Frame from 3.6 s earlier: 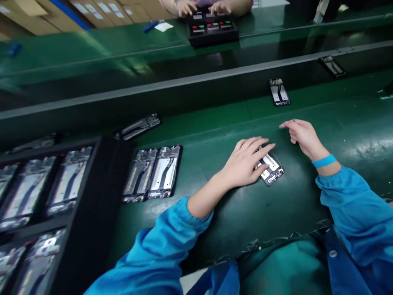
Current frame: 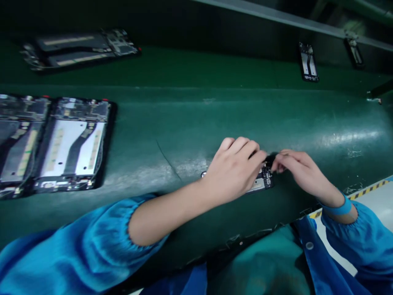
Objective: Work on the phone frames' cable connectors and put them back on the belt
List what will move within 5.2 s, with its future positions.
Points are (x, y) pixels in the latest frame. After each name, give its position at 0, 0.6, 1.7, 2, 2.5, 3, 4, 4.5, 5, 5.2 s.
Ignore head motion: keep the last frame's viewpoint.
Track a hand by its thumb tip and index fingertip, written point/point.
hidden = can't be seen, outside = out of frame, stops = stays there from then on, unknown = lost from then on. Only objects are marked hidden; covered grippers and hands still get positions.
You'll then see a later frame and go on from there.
black phone frame with flex cable: (238, 176) (237, 175) (239, 178) (238, 180) (233, 176) (233, 176) (247, 187) (264, 189) (263, 184) (266, 182)
left hand: (199, 166)/(198, 162) (198, 194)/(202, 169) (198, 193)/(199, 173) (168, 164)/(170, 162) (164, 166)/(164, 170) (165, 167)/(163, 171) (190, 163)/(185, 163) (200, 162)/(204, 162) (200, 159)/(205, 162) (201, 159)/(205, 161)
right hand: (212, 161)/(212, 175) (215, 161)/(215, 173) (201, 167)/(212, 177) (202, 167)/(208, 178) (201, 168)/(207, 178) (202, 168)/(208, 177) (205, 159)/(207, 171) stops

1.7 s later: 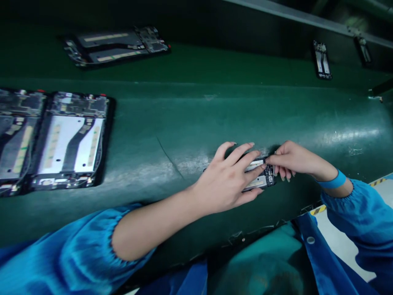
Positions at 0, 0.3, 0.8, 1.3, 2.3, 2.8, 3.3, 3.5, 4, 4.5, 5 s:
black phone frame with flex cable: (241, 175) (240, 177) (236, 174) (236, 174) (249, 184) (267, 186) (266, 181) (269, 180) (273, 182) (293, 98) (286, 79)
black phone frame with flex cable: (117, 46) (117, 46) (117, 46) (117, 46) (117, 46) (117, 46) (117, 46) (117, 46) (117, 46) (226, 90) (236, 121)
left hand: (200, 191)/(201, 171) (170, 162)/(171, 160) (166, 163)/(166, 168) (167, 164)/(165, 169) (191, 161)/(186, 161) (202, 160)/(206, 160) (203, 156)/(206, 159) (203, 157)/(207, 159) (206, 159)/(208, 163) (132, 80)/(108, 41) (163, 125)/(136, 85)
right hand: (203, 165)/(213, 175) (204, 165)/(209, 176) (202, 166)/(209, 176) (203, 166)/(210, 175) (206, 157)/(208, 169) (210, 157)/(211, 169) (211, 156)/(218, 167) (210, 156)/(217, 168) (211, 157)/(219, 172) (224, 88)/(225, 95) (219, 93)/(223, 98)

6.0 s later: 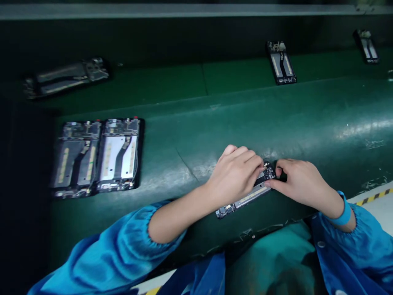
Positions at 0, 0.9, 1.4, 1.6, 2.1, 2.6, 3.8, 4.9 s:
black phone frame with flex cable: (246, 191) (239, 186) (239, 187) (239, 188) (239, 189) (238, 189) (234, 179) (237, 178)
left hand: (200, 167)/(196, 172) (200, 174)/(198, 179) (197, 173)/(198, 178) (197, 172)/(197, 178) (196, 173)/(195, 178) (198, 166)/(197, 171) (198, 199)/(205, 172) (197, 196)/(201, 174)
right hand: (203, 183)/(218, 179) (208, 175)/(216, 185) (208, 175)/(215, 183) (205, 175)/(215, 183) (205, 174)/(213, 182) (206, 174)/(213, 181) (214, 164)/(224, 179) (205, 168)/(214, 179)

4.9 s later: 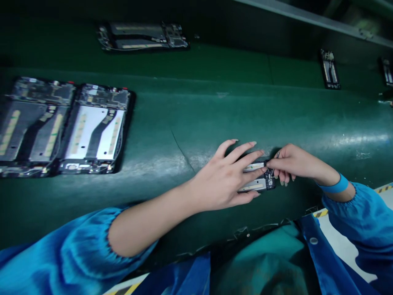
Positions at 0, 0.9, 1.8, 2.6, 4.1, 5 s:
black phone frame with flex cable: (242, 179) (236, 174) (240, 178) (254, 182) (286, 168) (288, 114)
black phone frame with flex cable: (142, 36) (142, 36) (142, 36) (142, 36) (142, 36) (245, 90)
left hand: (195, 195)/(200, 173) (166, 165)/(165, 170) (185, 159)/(185, 168) (195, 159)/(193, 161) (206, 144)/(210, 146) (159, 86)/(146, 48)
right hand: (205, 167)/(213, 179) (203, 169)/(211, 179) (204, 168)/(210, 178) (222, 151)/(215, 158) (212, 144)/(215, 154) (235, 96)/(236, 106)

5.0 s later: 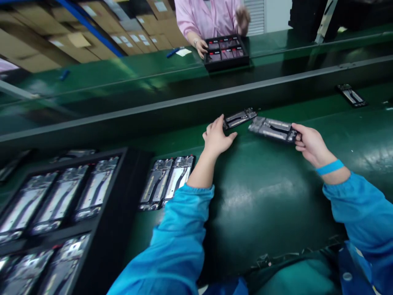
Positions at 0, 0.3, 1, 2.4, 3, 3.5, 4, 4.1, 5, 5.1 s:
black phone frame with flex cable: (274, 130) (286, 112) (266, 102) stops
black phone frame with flex cable: (239, 119) (245, 118) (269, 179) (242, 189) (240, 189) (240, 189) (243, 191) (243, 191) (239, 188) (240, 189)
left hand: (176, 137)/(166, 119) (174, 129)/(162, 111) (207, 181)/(214, 164) (211, 189)/(211, 192) (211, 186)/(210, 191) (212, 188)/(211, 195) (209, 187)/(210, 192) (209, 187)/(210, 192) (213, 205)/(215, 188) (213, 215)/(216, 190)
right hand: (228, 128)/(231, 134) (224, 122)/(225, 121) (222, 140)/(217, 144) (219, 191)/(230, 194) (220, 191)/(231, 195) (221, 188)/(228, 193) (219, 188)/(229, 192) (219, 188)/(229, 192) (226, 184)/(219, 190) (225, 195)/(219, 196)

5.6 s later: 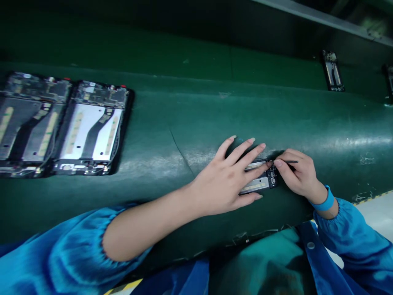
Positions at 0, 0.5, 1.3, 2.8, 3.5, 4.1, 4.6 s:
black phone frame with flex cable: (244, 178) (243, 178) (242, 163) (257, 150) (257, 151) (256, 152) (256, 155)
left hand: (197, 195)/(206, 167) (197, 195)/(205, 168) (202, 196)/(206, 168) (195, 196)/(208, 180) stops
right hand: (213, 163)/(210, 169) (212, 152)/(218, 166) (221, 172)/(216, 175) (205, 139)/(212, 151) (204, 147)/(215, 158) (214, 176)/(223, 189) (214, 176)/(224, 190)

